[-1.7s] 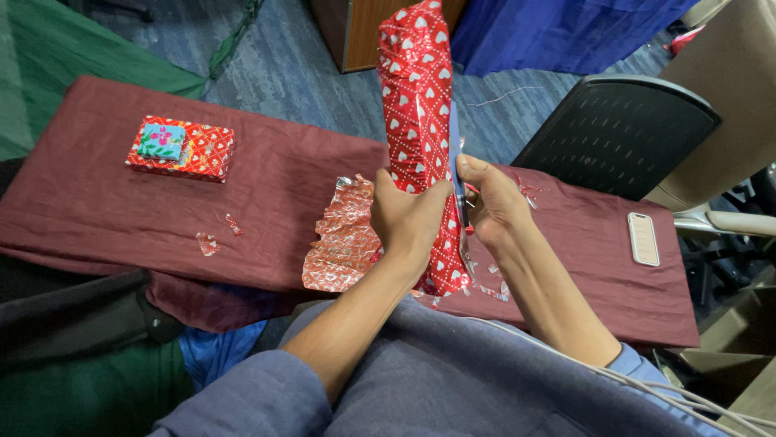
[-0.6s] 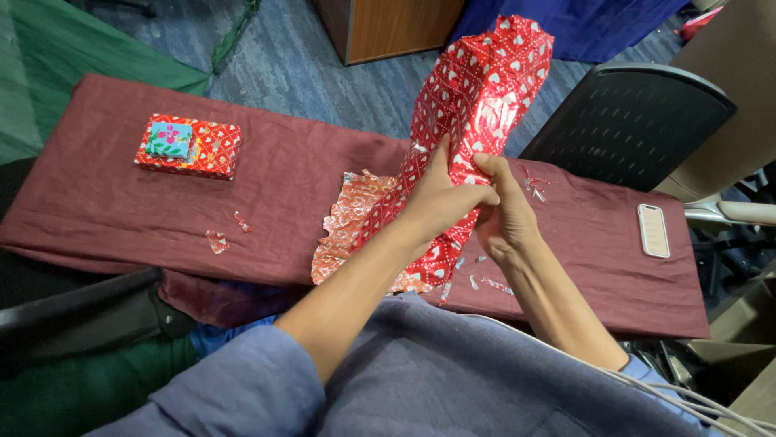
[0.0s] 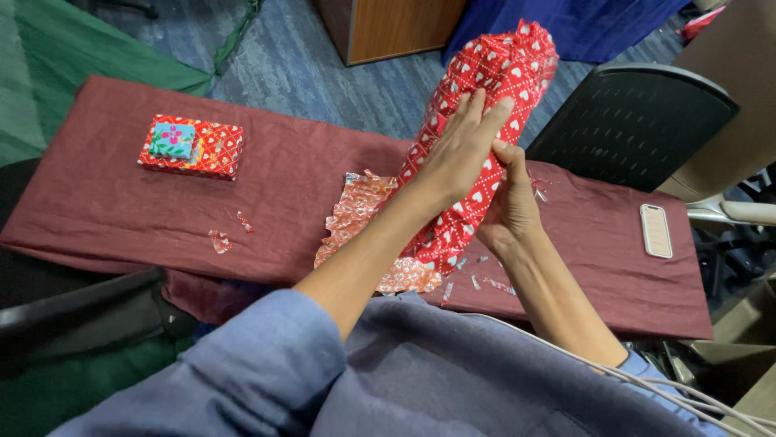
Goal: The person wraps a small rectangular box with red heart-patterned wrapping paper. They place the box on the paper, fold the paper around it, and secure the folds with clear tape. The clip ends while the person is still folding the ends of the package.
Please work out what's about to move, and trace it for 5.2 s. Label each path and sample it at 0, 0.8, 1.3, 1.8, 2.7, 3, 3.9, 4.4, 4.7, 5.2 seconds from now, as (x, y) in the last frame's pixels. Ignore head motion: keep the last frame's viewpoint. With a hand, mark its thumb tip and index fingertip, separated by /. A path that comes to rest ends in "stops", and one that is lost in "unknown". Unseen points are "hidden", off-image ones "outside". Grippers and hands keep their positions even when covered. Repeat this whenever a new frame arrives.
red heart-patterned wrapping paper: (483, 174) (448, 176) (479, 177) (458, 175) (454, 172) (454, 185) (452, 175) (469, 137) (466, 143) (482, 167)
left hand: (493, 101)/(478, 83) (426, 47)/(425, 64) (484, 108)/(471, 77) (457, 74)/(468, 115) (439, 81)/(447, 88) (437, 85)/(424, 83) (468, 84)/(457, 97) (445, 55)/(462, 55) (479, 64)/(479, 70) (489, 125)/(499, 138)
right hand: (496, 143)/(471, 136) (478, 158)/(435, 150) (498, 143)/(458, 128) (490, 154)/(443, 141) (500, 162)/(457, 156) (471, 152)/(460, 146) (462, 169)/(475, 125) (465, 153)/(532, 103) (478, 153)/(489, 131) (510, 148)/(494, 137)

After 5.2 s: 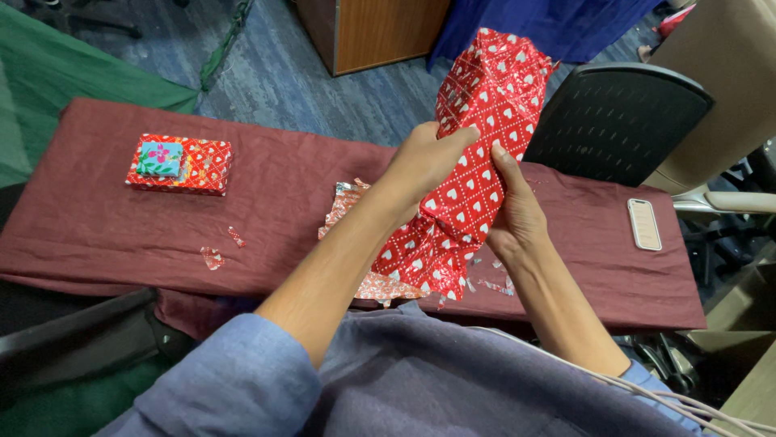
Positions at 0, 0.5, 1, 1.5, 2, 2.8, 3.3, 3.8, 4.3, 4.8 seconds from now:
red heart-patterned wrapping paper: (470, 170) (494, 154) (534, 124) (501, 126) (455, 143) (473, 165) (590, 185) (590, 191) (561, 179) (556, 168)
small blue rectangular box: hidden hidden hidden hidden (524, 122) (542, 138) (507, 176) (525, 153) (494, 174) hidden
left hand: (475, 129)/(485, 140) (479, 107)/(458, 106) (543, 163)/(513, 159) (496, 166)/(473, 152) (482, 205)/(492, 167) (428, 149)/(423, 155) (629, 208)/(639, 201) (492, 200)/(500, 181) (476, 225)/(470, 174) (530, 294)/(494, 170)
right hand: (497, 150)/(481, 140) (531, 147)/(493, 130) (554, 148)/(507, 136) (508, 150)/(478, 147) (505, 148)/(494, 155) (535, 152)/(504, 140) (534, 170)/(505, 151) (558, 166)/(535, 148) (551, 169)/(532, 155) (529, 171)/(516, 160)

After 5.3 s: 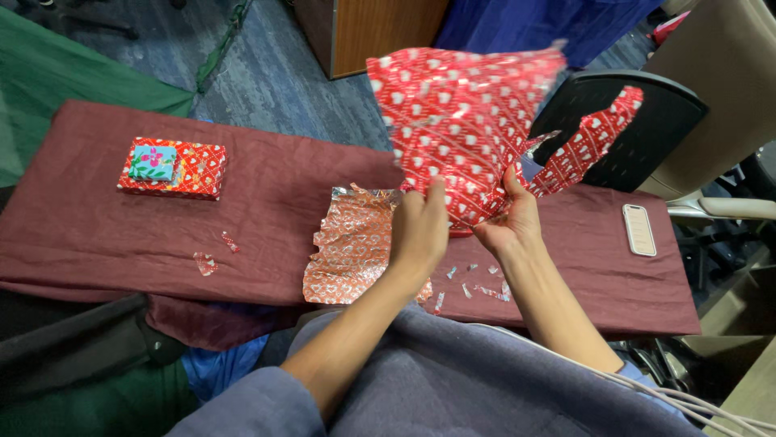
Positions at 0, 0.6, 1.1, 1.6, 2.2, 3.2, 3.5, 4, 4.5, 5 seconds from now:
red heart-patterned wrapping paper: (470, 143) (449, 167) (459, 203) (468, 180) (467, 172) (435, 201) (428, 233) (440, 191) (435, 200) (443, 186)
left hand: (440, 176)/(442, 222) (389, 193)/(375, 212) (540, 132)/(485, 109) (490, 93)/(475, 97) (482, 86)/(486, 96) (461, 115)/(448, 109) (472, 115)/(441, 97) (462, 103)/(432, 81) (464, 89)/(457, 101) (460, 87)/(437, 90)
right hand: (510, 167)/(489, 161) (486, 168)/(478, 161) (483, 172)/(475, 162) (486, 175)/(477, 158) (486, 174)/(469, 151) (452, 151)/(466, 127) (447, 153)/(464, 129) (456, 141)/(470, 113) (454, 138)/(465, 110) (461, 123)/(473, 102)

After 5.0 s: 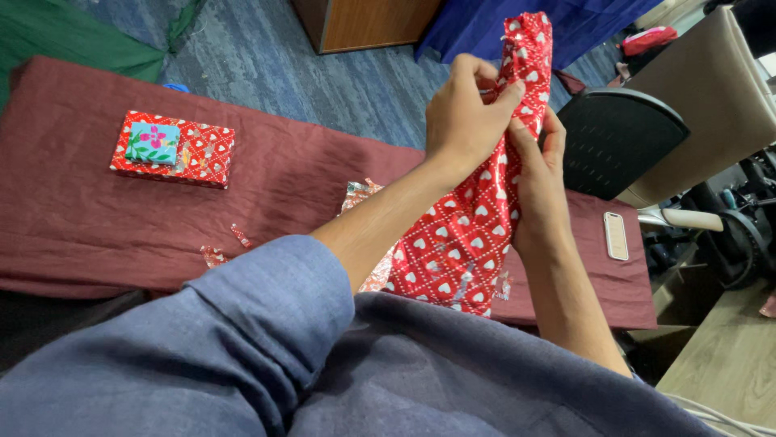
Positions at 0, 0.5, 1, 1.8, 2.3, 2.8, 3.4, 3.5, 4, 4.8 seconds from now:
red heart-patterned wrapping paper: (483, 188) (500, 163) (498, 164) (508, 156) (521, 157) (537, 143) (552, 134) (555, 134) (530, 149) (515, 165)
left hand: (523, 84)/(488, 81) (508, 94)/(515, 111) (506, 91)/(475, 117) (519, 167)/(469, 103) (530, 185)/(506, 166) (533, 163)/(545, 181) (557, 169)/(537, 160) (551, 157)/(531, 147) (534, 122)/(523, 135) (535, 128)/(527, 120)
right hand: (520, 126)/(530, 102) (558, 115)/(528, 97) (552, 116)/(546, 80) (543, 126)/(533, 108) (560, 129)/(560, 106) (576, 140)/(583, 120) (587, 142)/(605, 124) (588, 142)/(608, 123) (571, 139)/(607, 117) (553, 153)/(587, 127)

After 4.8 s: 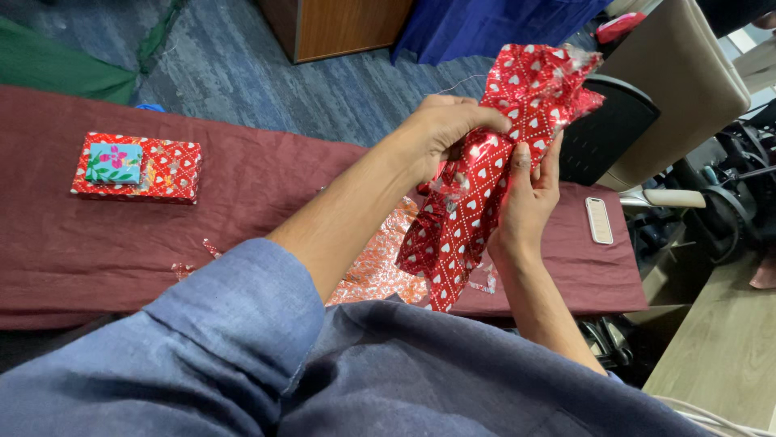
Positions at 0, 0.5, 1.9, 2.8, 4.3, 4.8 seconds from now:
red heart-patterned wrapping paper: (487, 164) (480, 169) (477, 181) (462, 193) (413, 200) (424, 199)
left hand: (503, 126)/(495, 118) (484, 105)/(458, 107) (495, 141)/(434, 128) (467, 138)/(414, 124) (373, 144)/(365, 156) (384, 139)/(377, 159)
right hand: (523, 150)/(554, 121) (514, 145)/(537, 112) (504, 143)/(503, 118) (468, 150)/(472, 114) (401, 157)/(404, 126) (416, 152)/(420, 124)

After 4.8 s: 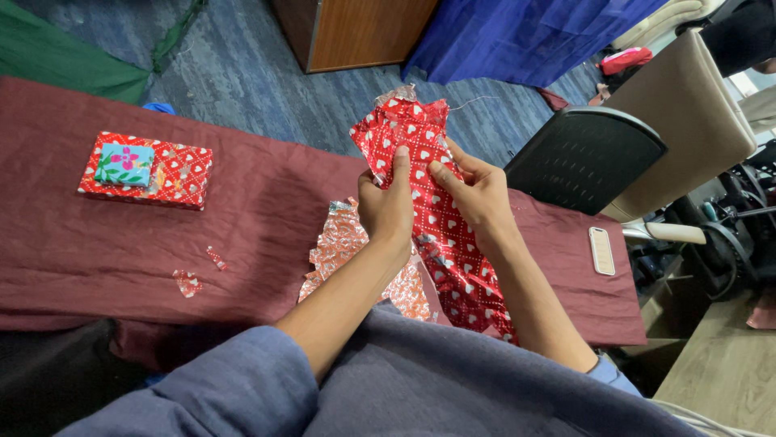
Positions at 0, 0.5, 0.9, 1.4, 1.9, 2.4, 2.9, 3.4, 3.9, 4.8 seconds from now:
red heart-patterned wrapping paper: (436, 212) (425, 214) (448, 203) (453, 203) (455, 198) (441, 205) (445, 202) (446, 198) (443, 199) (441, 213)
left hand: (402, 152)/(392, 170) (384, 153)/(373, 172) (409, 159)/(402, 157) (424, 150)/(419, 142) (445, 123)/(430, 130) (429, 129)/(423, 146) (438, 123)/(424, 136) (438, 114)/(423, 130) (433, 117)/(415, 125) (446, 158)/(442, 149)
right hand: (432, 167)/(437, 140) (421, 168)/(428, 139) (451, 149)/(455, 124) (454, 158)/(468, 128) (440, 170)/(452, 141) (431, 175)/(440, 135) (439, 168)/(493, 118) (441, 162)/(483, 116) (438, 165)/(463, 127) (430, 184)/(469, 134)

